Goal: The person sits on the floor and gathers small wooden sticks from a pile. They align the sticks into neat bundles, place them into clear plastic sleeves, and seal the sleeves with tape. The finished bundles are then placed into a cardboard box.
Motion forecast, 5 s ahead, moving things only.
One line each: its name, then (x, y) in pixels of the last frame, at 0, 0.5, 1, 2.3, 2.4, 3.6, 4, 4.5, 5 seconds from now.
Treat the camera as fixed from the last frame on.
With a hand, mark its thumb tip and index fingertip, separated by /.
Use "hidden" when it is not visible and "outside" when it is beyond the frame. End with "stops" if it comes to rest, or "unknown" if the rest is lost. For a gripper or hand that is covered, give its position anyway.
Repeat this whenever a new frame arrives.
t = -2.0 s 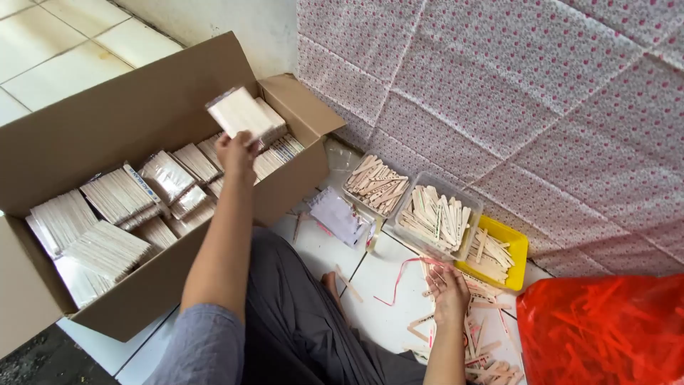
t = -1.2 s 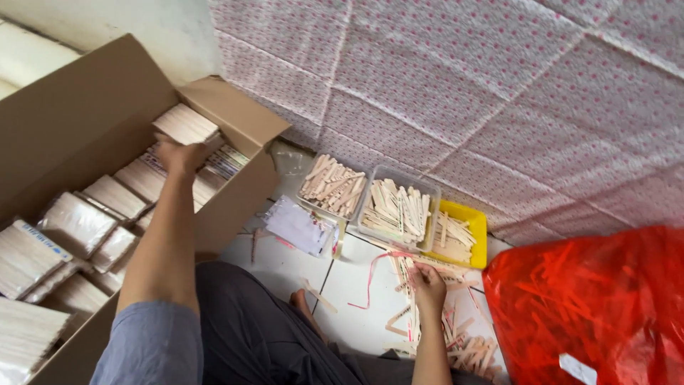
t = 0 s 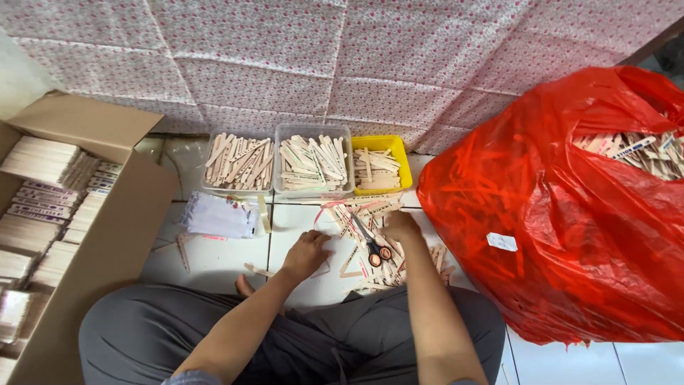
black and orange scissors: (374, 247) (377, 250) (334, 254) (385, 249) stops
large bunch of wooden sticks: hidden hidden (363, 227) (386, 205) (377, 205) (435, 198) (427, 199) (390, 202) (329, 200)
left hand: (328, 253)/(329, 238) (372, 257)/(379, 242) (328, 251)/(338, 240) (394, 221)/(383, 212) (404, 225)/(386, 210) (396, 189)/(389, 179) (441, 240)/(418, 216) (385, 244)/(369, 211) (344, 216)/(339, 208)
right hand: (379, 233)/(386, 222) (391, 243)/(407, 219) (363, 259)/(391, 217) (390, 231)/(387, 216) (376, 229)/(374, 214) (418, 216)/(424, 200) (409, 207)/(412, 195) (368, 206)/(380, 200) (311, 229)/(330, 208)

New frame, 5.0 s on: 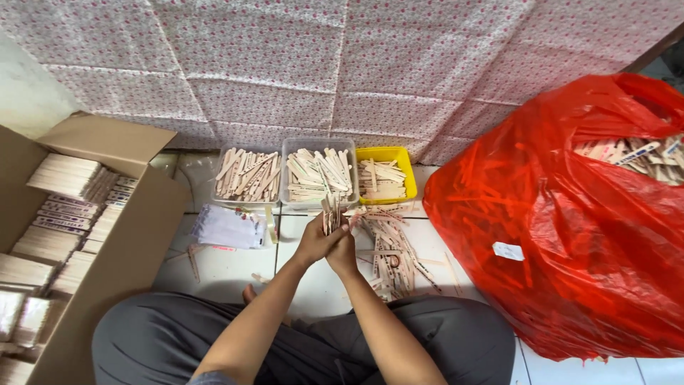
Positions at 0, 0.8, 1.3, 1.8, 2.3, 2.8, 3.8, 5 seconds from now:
large bunch of wooden sticks: (332, 211) (283, 216) (307, 224) (321, 230) (319, 232) (318, 234) (313, 233) hidden
left hand: (348, 226)/(343, 219) (281, 195)/(277, 198) (322, 216)/(313, 214) (342, 231)/(323, 228) (333, 228)/(326, 225) (327, 239)/(322, 236) (334, 233)/(323, 232) (317, 235)/(310, 237)
right hand: (315, 239)/(334, 219) (330, 231)/(322, 225) (333, 225)/(328, 230) (329, 230)/(327, 227) (336, 227)/(336, 214) (298, 231)/(302, 199) (342, 212)/(336, 201) (292, 246)/(294, 220)

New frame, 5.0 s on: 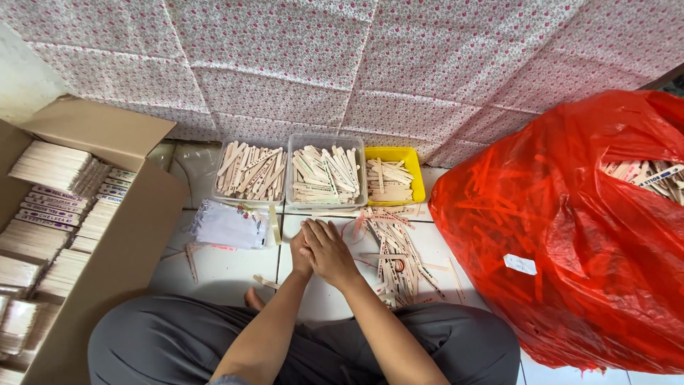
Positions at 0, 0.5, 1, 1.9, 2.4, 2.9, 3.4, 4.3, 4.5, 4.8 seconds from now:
large bunch of wooden sticks: hidden (312, 229) (314, 240) (317, 247) (310, 242) (309, 231) (316, 226) (311, 226) (321, 235) (315, 232)
left hand: (322, 236)/(315, 238) (330, 227)/(321, 231) (321, 220)/(319, 224) (326, 226)/(325, 232) (322, 225)/(318, 229) (329, 229)/(320, 235) (340, 222)/(330, 232) (335, 227)/(322, 225) (336, 237)/(328, 233) (330, 244)/(323, 243)
right hand: (299, 249)/(302, 223) (337, 230)/(342, 203) (323, 243)/(330, 224) (368, 234)/(366, 218) (340, 241)/(334, 234) (386, 230)/(388, 219) (390, 216)/(388, 208) (334, 232)/(336, 214) (312, 233)/(324, 205) (306, 244)/(310, 221)

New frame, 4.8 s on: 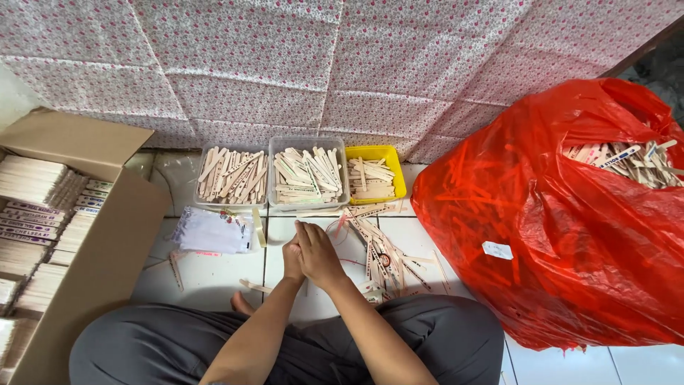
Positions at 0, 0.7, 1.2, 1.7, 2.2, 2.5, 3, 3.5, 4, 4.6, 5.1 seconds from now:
large bunch of wooden sticks: (301, 233) (283, 227) (275, 232) (274, 232) (277, 232) (296, 235) (267, 237) (286, 232) (290, 226) (299, 230) (310, 243)
single wooden stick: hidden hidden hidden (297, 275) (304, 255) (304, 272) (288, 269) hidden hidden hidden hidden
left hand: (317, 245)/(311, 243) (303, 220)/(296, 228) (298, 224)/(290, 230) (295, 223)/(286, 229) (300, 222)/(291, 230) (322, 235)/(308, 238) (288, 215)/(279, 220) (302, 214)/(300, 216) (317, 222)/(304, 217) (314, 240)/(308, 233) (317, 219)/(316, 224)
right hand: (292, 245)/(296, 222) (317, 255)/(321, 251) (311, 260)/(314, 258) (286, 283)/(293, 269) (297, 280)/(298, 245) (294, 275)/(298, 237) (293, 254)/(282, 249) (311, 240)/(306, 224) (325, 232)/(318, 220) (295, 246)/(301, 218) (304, 231)/(302, 229)

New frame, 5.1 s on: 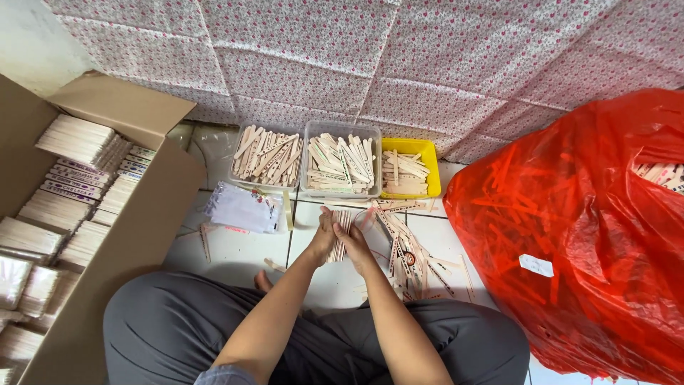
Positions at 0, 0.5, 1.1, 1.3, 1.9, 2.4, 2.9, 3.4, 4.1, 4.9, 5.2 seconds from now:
large bunch of wooden sticks: (339, 232) (344, 242) (337, 237) (334, 235) (337, 249) stops
small stack of wooden sticks: hidden hidden hidden hidden (329, 217) (342, 223) (342, 229) (342, 233) (333, 233) (322, 222) (327, 215)
left hand: (346, 207)/(343, 212) (337, 207)/(341, 221) (334, 227)/(333, 224) (330, 231)/(330, 227) (324, 220)/(333, 220) (346, 227)/(349, 219) (348, 232)/(347, 221) (351, 235)/(353, 226) (342, 224)/(344, 226) (323, 216)/(330, 225) (330, 211)/(339, 219)
right hand: (332, 218)/(329, 216) (334, 222)/(334, 223) (334, 225)/(336, 220) (331, 227)/(343, 216) (337, 223)/(340, 213) (342, 220)/(345, 211) (346, 216)/(347, 214) (344, 217)/(348, 205) (314, 265)/(348, 196) (348, 235)/(349, 232) (349, 227)/(350, 221)

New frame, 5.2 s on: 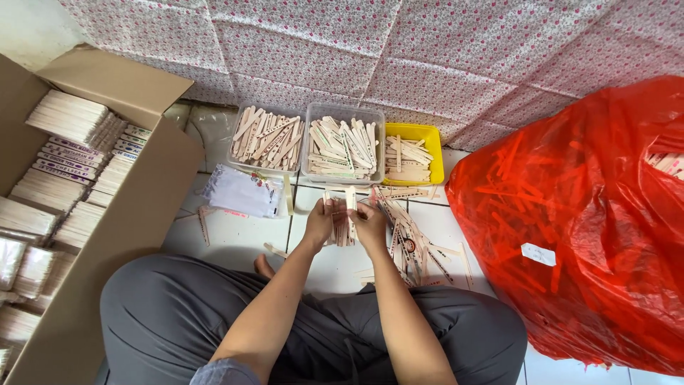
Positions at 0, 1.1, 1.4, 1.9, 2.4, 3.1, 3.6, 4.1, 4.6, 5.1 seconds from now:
small stack of wooden sticks: (328, 201) (333, 204) (334, 202) (336, 207) (331, 221) (335, 206) (363, 201) (356, 207) (281, 217) (263, 190)
clear plastic sleeve: hidden hidden hidden hidden hidden hidden (251, 193) (252, 191) (254, 178) (241, 166)
left hand: (331, 197)/(340, 205) (332, 197)/(342, 196) (339, 198)/(348, 197) (339, 203)/(346, 204) (344, 215)/(349, 213) (340, 207)/(343, 203) (259, 201)/(255, 192) (245, 192)/(250, 192) (231, 178)/(232, 174) (231, 159)/(226, 159)
right hand: (350, 213)/(351, 207) (340, 210)/(339, 207) (340, 212)/(342, 207) (322, 235)/(341, 196) (319, 257)/(344, 187) (335, 213)/(330, 207) (357, 199)/(354, 199) (352, 207)/(347, 209) (281, 227)/(276, 224) (258, 197)/(244, 195)

